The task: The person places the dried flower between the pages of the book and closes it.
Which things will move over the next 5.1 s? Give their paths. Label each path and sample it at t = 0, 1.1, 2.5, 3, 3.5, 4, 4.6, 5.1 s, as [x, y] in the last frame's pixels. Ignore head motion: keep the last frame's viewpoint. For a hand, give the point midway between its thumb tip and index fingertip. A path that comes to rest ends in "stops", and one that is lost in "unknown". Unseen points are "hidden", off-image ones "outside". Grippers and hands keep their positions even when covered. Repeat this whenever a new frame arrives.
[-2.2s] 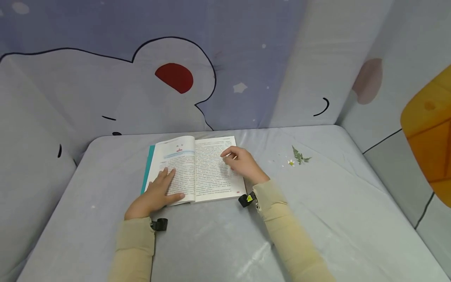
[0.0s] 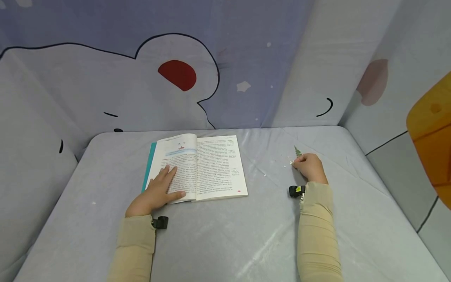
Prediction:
small white dried flower: [292, 163] [292, 163] [292, 163] [292, 163] [292, 163] [290, 163] [291, 157] [290, 148]
right hand: [291, 165] [291, 166] [291, 164] [292, 162] [295, 159] [290, 164] [292, 158] [290, 150]

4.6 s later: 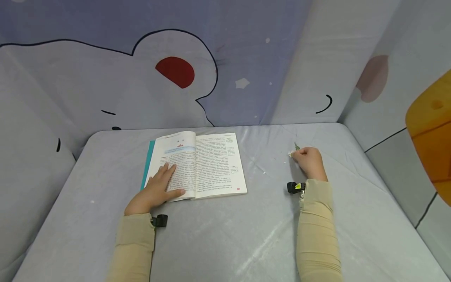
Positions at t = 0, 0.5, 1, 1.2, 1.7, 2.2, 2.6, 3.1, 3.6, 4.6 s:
small white dried flower: [290, 154] [289, 146] [272, 143] [263, 144] [237, 152] [215, 160] [203, 161] stops
right hand: [291, 156] [289, 147] [272, 145] [263, 145] [238, 152] [216, 159] [204, 159] [203, 160] [205, 158] [233, 192]

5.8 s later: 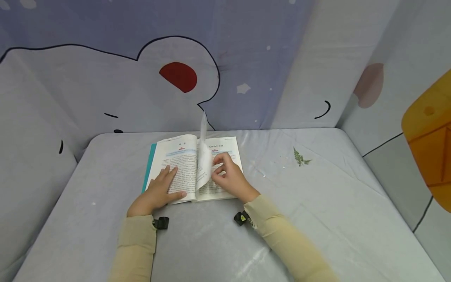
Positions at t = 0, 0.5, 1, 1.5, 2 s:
left hand: [180, 180] [182, 179] [148, 163] [181, 176] unknown
right hand: [210, 167] [194, 169] [190, 169] [190, 169] unknown

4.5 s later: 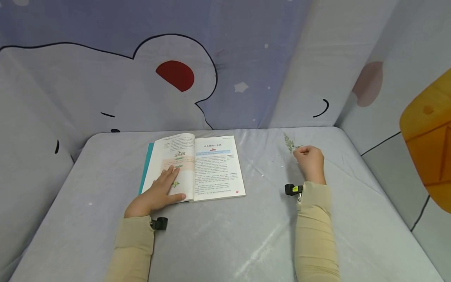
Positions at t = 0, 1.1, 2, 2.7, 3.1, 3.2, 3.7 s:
green dried fern sprig: [290, 144] [231, 150] [208, 171] stops
right hand: [294, 153] [236, 160] [215, 176] [206, 182] [189, 190] [189, 188] unknown

